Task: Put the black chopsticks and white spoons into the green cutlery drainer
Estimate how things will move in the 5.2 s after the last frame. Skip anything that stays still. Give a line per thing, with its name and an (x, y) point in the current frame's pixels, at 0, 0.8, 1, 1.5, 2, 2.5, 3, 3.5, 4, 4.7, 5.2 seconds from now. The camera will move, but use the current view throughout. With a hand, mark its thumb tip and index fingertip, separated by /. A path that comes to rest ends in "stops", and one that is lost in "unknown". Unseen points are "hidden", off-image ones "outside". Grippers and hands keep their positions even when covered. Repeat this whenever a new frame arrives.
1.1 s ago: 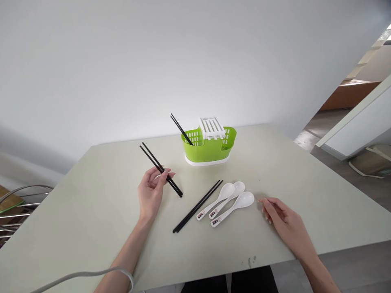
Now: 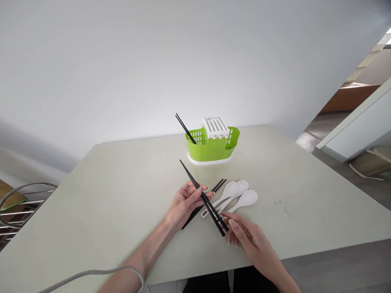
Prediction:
pair of black chopsticks: (203, 196) (207, 196) (207, 195) (206, 197) (207, 197) (164, 140) (170, 124) (184, 129) (185, 130) stops
left hand: (202, 190)/(198, 190) (206, 190)/(206, 188) (202, 185)/(206, 190) (193, 179)/(198, 184) (188, 175)/(191, 183) (146, 128)/(148, 134) (157, 108)/(158, 117) (182, 116)/(178, 124) (184, 121)/(178, 126) (209, 189)/(205, 190) (209, 194)/(203, 194)
right hand: (231, 221)/(219, 216) (229, 220)/(219, 214) (230, 221)/(219, 213) (231, 221)/(220, 213) (233, 220)/(222, 214) (232, 221)/(222, 221) stops

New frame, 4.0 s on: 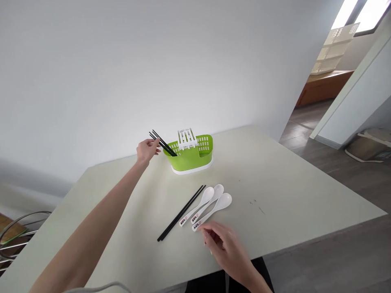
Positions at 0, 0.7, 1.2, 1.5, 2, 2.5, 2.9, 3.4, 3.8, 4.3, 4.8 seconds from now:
pair of black chopsticks: (182, 212) (182, 212) (182, 213) (180, 209) (171, 202) (171, 203) (169, 202) (173, 193) (187, 198) (193, 204) (193, 207)
left hand: (161, 139)/(157, 143) (186, 201)/(184, 201) (189, 205)/(185, 206) (186, 203)/(183, 205) (171, 201)/(169, 208) (169, 202)/(170, 207) (167, 201)/(170, 208) (174, 185)/(176, 184) (183, 188)/(187, 189) (185, 194)/(190, 196) (183, 194)/(189, 196)
right hand: (204, 232)/(197, 234) (203, 234)/(197, 233) (203, 233)/(197, 234) (202, 233)/(197, 234) (202, 234)/(197, 234) (203, 233)/(198, 233) (202, 234)/(198, 234) (202, 234)/(198, 235) (203, 232)/(201, 239) (207, 229)/(201, 225) (208, 230)/(201, 221)

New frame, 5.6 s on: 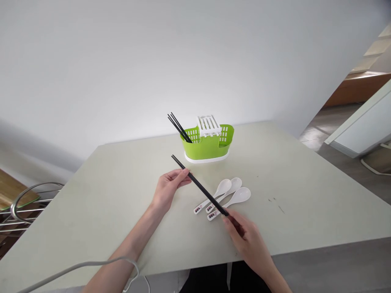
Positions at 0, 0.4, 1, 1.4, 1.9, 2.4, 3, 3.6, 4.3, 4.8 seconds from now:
pair of black chopsticks: (202, 188) (153, 130) (168, 126) (176, 129) (182, 129) hidden hidden hidden hidden hidden
white spoon: (213, 196) (213, 196) (213, 196) (213, 196) (213, 196) (213, 196) (215, 195) (207, 192) (203, 187) (197, 119)
left hand: (189, 169)/(189, 174) (145, 122)/(145, 127) (164, 118)/(161, 123) (176, 124)/(173, 128) (182, 127)/(178, 131) (178, 142)/(174, 145) (224, 191)/(218, 187) (216, 181)/(210, 189) (204, 175)/(208, 182) (187, 164)/(197, 173)
right hand: (225, 218)/(216, 212) (223, 220)/(214, 218) (223, 221)/(214, 220) (223, 221)/(213, 221) (223, 221)/(213, 219) (222, 220)/(213, 219) (221, 220)/(213, 219) (220, 220)/(215, 218) (214, 166)/(217, 174) (206, 102)/(212, 107)

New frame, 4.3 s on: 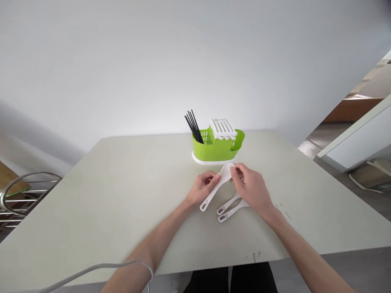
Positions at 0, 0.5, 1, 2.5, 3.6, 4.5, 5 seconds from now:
white spoon: (218, 186) (219, 119) (197, 136) (194, 135) (194, 135) hidden hidden
white spoon: (236, 209) (236, 209) (236, 209) (239, 206) (219, 117) (196, 138) (195, 138)
left hand: (219, 174)/(220, 182) (201, 162)/(208, 172) (204, 164)/(209, 174) (210, 167)/(212, 176) (210, 169)/(213, 178) (211, 172)/(215, 180) (212, 172)/(216, 180)
right hand: (231, 167)/(232, 174) (232, 103)/(234, 109) (197, 128)/(199, 132) (254, 196)/(260, 199) (239, 104)/(239, 108) (195, 137)/(200, 140) (223, 159)/(219, 161)

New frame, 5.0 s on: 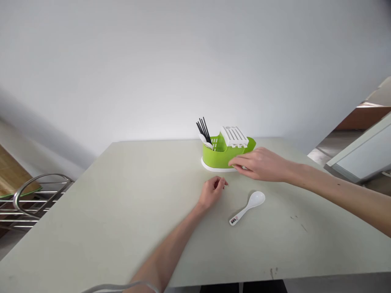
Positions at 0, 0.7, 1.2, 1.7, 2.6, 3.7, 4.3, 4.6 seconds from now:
white spoon: (247, 208) (245, 210) (237, 162) (223, 136) hidden (273, 131) stops
left hand: (224, 178)/(227, 187) (229, 182)/(230, 190) (222, 176)/(223, 183) (217, 173)/(219, 181) (218, 173)/(220, 181) (220, 175)/(213, 187) (220, 185)/(211, 186) (221, 184)/(211, 185)
right hand: (237, 165)/(232, 167) (254, 192)/(256, 199) (254, 147)/(253, 152) (241, 126)/(235, 126) (222, 153)/(219, 154) (233, 186)/(243, 188) (234, 183)/(243, 189) (239, 179)/(239, 171)

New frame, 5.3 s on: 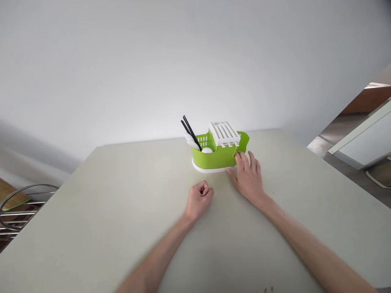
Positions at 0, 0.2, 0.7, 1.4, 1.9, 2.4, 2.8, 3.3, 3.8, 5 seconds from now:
green cutlery drainer: (219, 151) (228, 149) (256, 141) (265, 139) stops
right hand: (231, 169)/(235, 152) (239, 165)/(246, 149) (263, 157)/(273, 145) (257, 171)/(272, 159) (222, 181)/(221, 170) (223, 183)/(220, 172) stops

